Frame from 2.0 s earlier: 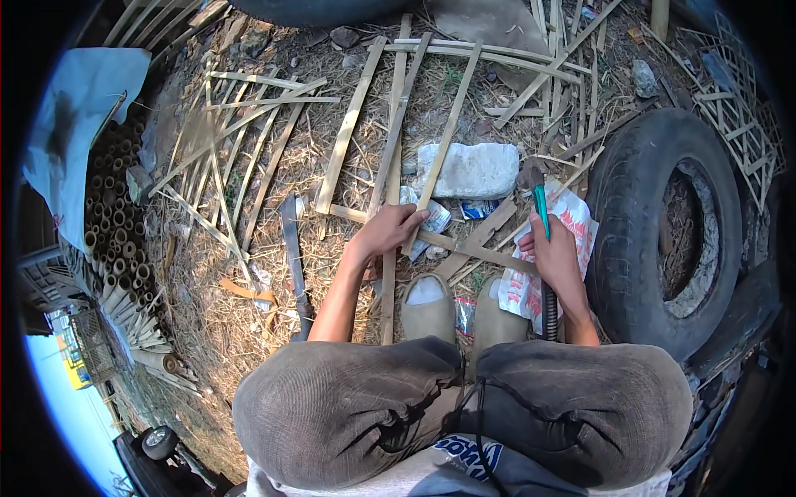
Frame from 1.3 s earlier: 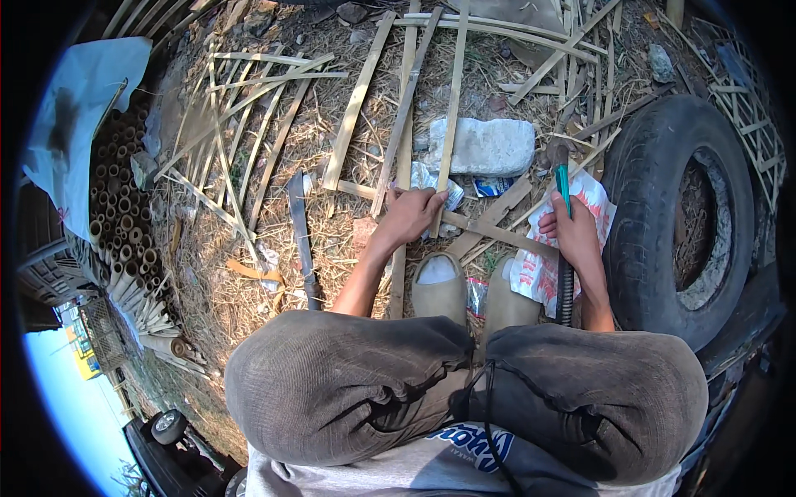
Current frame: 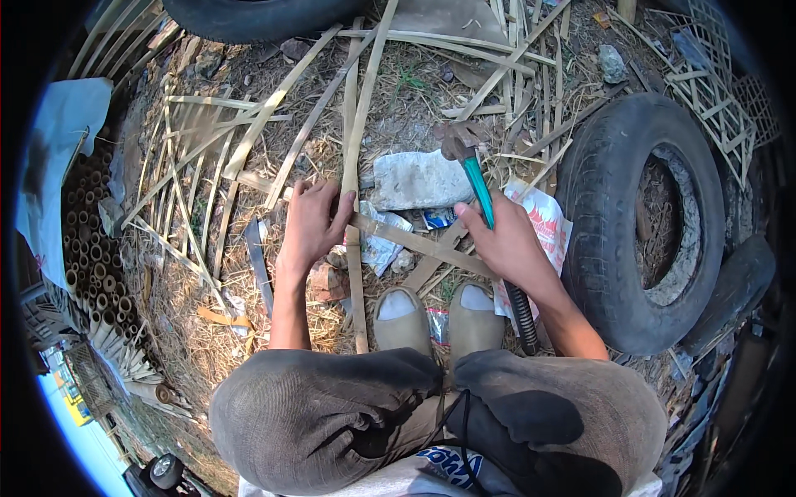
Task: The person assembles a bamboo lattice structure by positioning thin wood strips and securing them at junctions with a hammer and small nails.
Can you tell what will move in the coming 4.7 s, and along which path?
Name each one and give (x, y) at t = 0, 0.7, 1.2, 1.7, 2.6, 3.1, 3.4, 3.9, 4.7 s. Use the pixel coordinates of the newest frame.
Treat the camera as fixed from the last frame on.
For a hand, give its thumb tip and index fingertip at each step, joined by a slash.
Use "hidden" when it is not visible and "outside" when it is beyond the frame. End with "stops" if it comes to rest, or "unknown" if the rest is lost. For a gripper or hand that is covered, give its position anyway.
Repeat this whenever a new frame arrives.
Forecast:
claw hammer with teal and black handle: (490, 224) (507, 59) (542, 62) (555, 211) (530, 228) (546, 225) (533, 224) (530, 221) (499, 241)
partly built bamboo lattice: (333, 114) (352, 138) (348, 114) (345, 136) (362, 159) (350, 166) (352, 169) (355, 168) (360, 165)
left hand: (353, 194)/(340, 202) (343, 229)/(352, 237) (307, 196)/(315, 206) (290, 175)/(287, 174) (285, 178)/(295, 178) (276, 187)/(291, 190) (256, 202)/(274, 201) (250, 206)/(271, 204) (278, 185)/(264, 182)
right hand: (463, 211)/(480, 220) (476, 45)/(500, 53) (493, 44)/(522, 62) (533, 171)/(536, 187) (510, 199)/(524, 213) (519, 192)/(537, 201) (500, 208)/(520, 206) (498, 211)/(517, 204) (467, 208)/(491, 213)

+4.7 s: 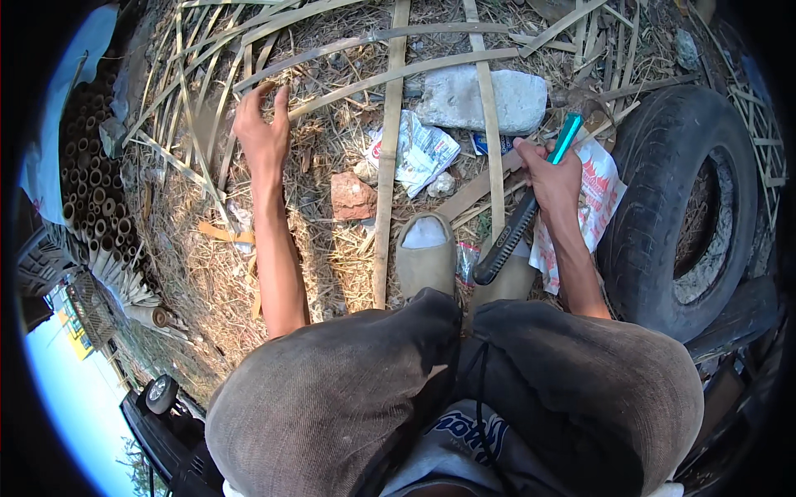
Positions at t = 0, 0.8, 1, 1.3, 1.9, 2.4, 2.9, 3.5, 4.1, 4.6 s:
claw hammer with teal and black handle: (541, 184) (522, 225) (524, 225) (525, 236) (520, 245) (514, 230) (497, 236) (496, 239) (495, 241) (476, 216)
partly built bamboo lattice: (394, 72) (384, 73) (386, 69) (379, 80) (377, 87) (381, 79) (377, 78) (380, 78) (387, 75) (397, 67)
left hand: (291, 90)/(275, 88) (406, 115)/(435, 81) (415, 111)/(443, 82) (417, 125)/(444, 96) (416, 136)/(443, 108) (407, 133)/(440, 104) (408, 128)/(437, 102) (424, 114)/(435, 89) (450, 103)/(473, 89) (437, 104)/(459, 89)
right hand: (512, 140)/(536, 152) (490, 194)/(512, 200) (491, 211)/(519, 206) (492, 224)/(519, 218) (490, 236)/(520, 229) (482, 211)/(505, 205) (470, 215)/(492, 219) (462, 223)/(484, 223) (470, 217)/(485, 231) (569, 195)/(570, 194)

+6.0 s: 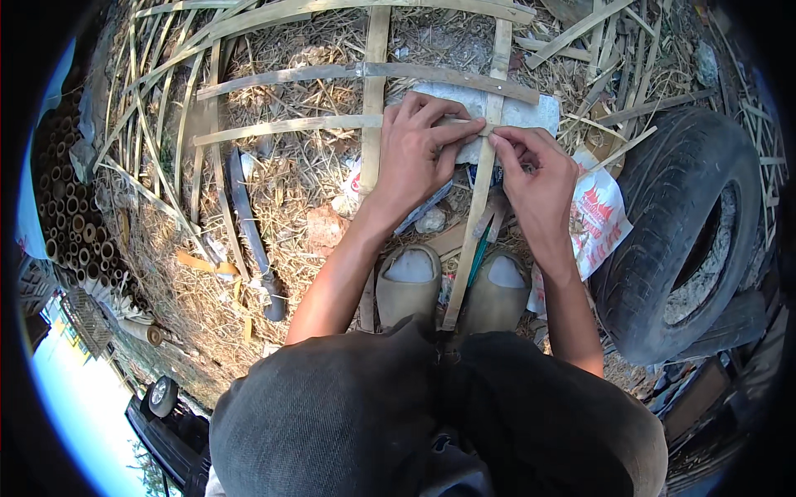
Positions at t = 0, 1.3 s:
left hand: (462, 141)/(480, 123) (477, 128)/(478, 112)
right hand: (498, 139)/(500, 130) (503, 123)/(501, 109)

